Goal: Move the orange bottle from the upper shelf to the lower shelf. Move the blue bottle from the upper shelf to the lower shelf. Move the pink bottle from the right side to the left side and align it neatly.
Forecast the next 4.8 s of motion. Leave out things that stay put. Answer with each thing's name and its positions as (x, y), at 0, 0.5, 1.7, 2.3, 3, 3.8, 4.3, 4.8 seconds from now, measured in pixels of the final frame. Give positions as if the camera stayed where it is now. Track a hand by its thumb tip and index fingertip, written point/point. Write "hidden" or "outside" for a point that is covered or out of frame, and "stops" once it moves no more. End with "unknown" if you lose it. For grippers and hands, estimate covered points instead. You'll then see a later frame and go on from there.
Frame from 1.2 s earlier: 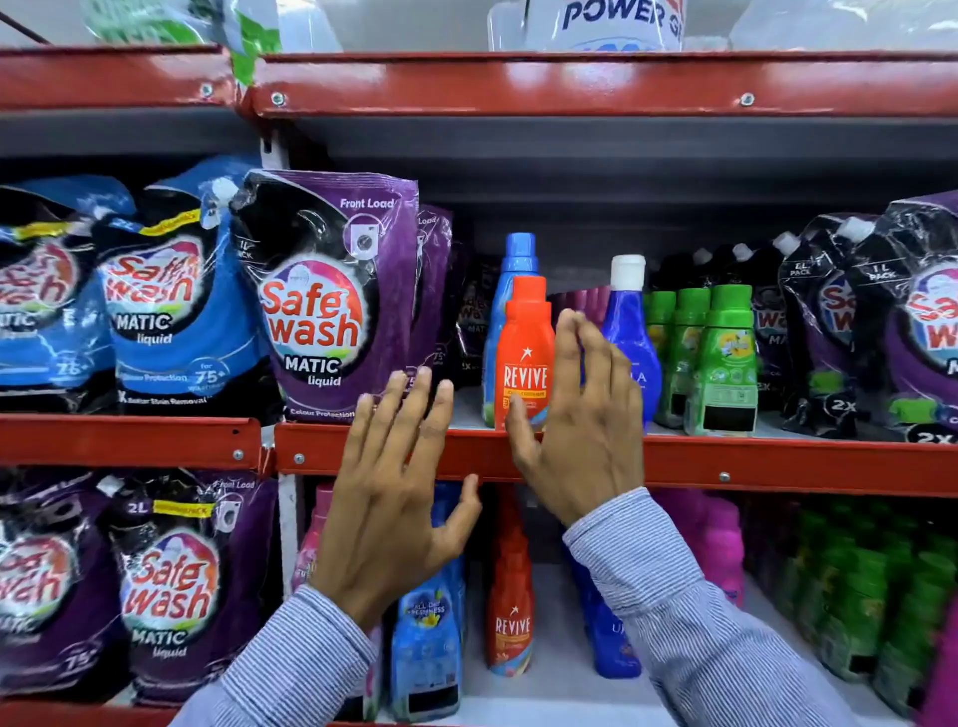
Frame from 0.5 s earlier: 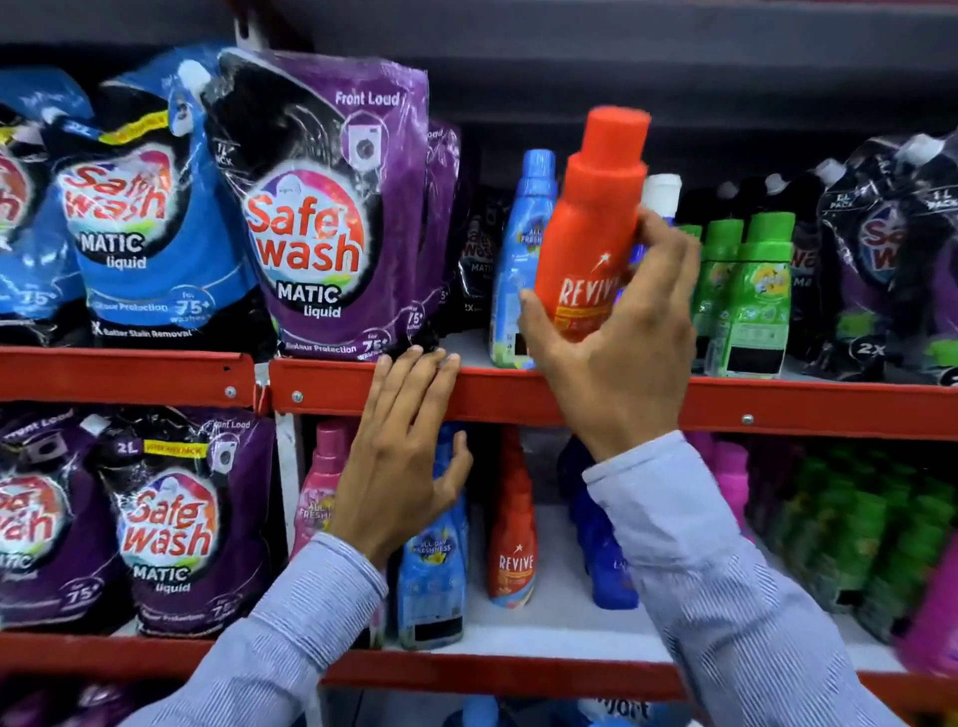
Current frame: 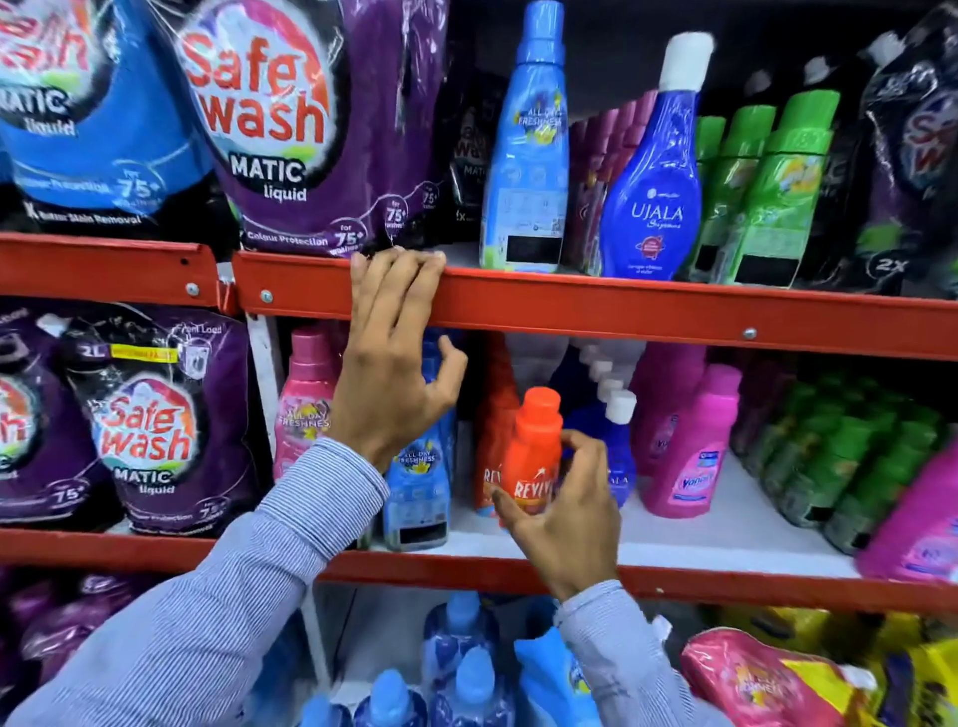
orange Revive bottle: (531, 454) (503, 484) (502, 498) stops
dark blue Ujala bottle with white cap: (659, 172) (659, 172) (659, 172) (806, 289) (625, 480) stops
pink Vanish bottle: (924, 522) (924, 522) (924, 522) (924, 522) (924, 522) (924, 522) outside (897, 466)
left hand: (436, 331)/(426, 250) (428, 335)/(427, 249) (523, 338)/(518, 247) (523, 340)/(522, 258) (520, 331)/(522, 249) (695, 626)/(699, 552) (699, 632)/(699, 557) (674, 631)/(658, 566)
right hand: (492, 490)/(555, 440) (465, 515)/(527, 473) (591, 215)/(686, 94) (714, 342)/(877, 237) (589, 513)/(636, 455) (797, 542)/(857, 524) (868, 541)/outside (804, 512)/(878, 500)

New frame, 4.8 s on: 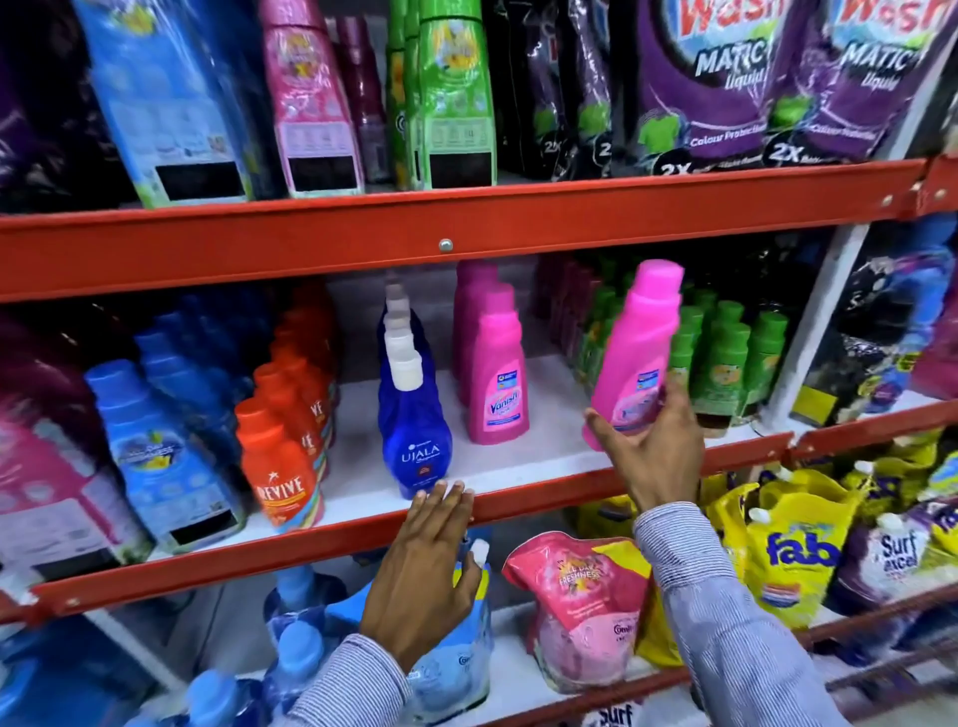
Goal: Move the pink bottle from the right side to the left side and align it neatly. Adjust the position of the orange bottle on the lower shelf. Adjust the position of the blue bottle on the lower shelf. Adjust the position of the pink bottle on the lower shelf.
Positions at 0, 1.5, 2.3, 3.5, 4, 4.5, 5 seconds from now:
pink Vanish bottle: (636, 355) (519, 393) stops
left hand: (473, 557)/(465, 497) (260, 539)/(246, 489) (264, 536)/(253, 483) (400, 505)/(387, 446) (404, 503)/(386, 446) (403, 504)/(379, 447) (513, 497)/(489, 445)
right hand: (587, 414)/(652, 388) (328, 506)/(332, 467) (335, 504)/(328, 471) (465, 479)/(453, 438) (466, 474)/(456, 435) (466, 469)/(455, 438) (567, 453)/(569, 416)

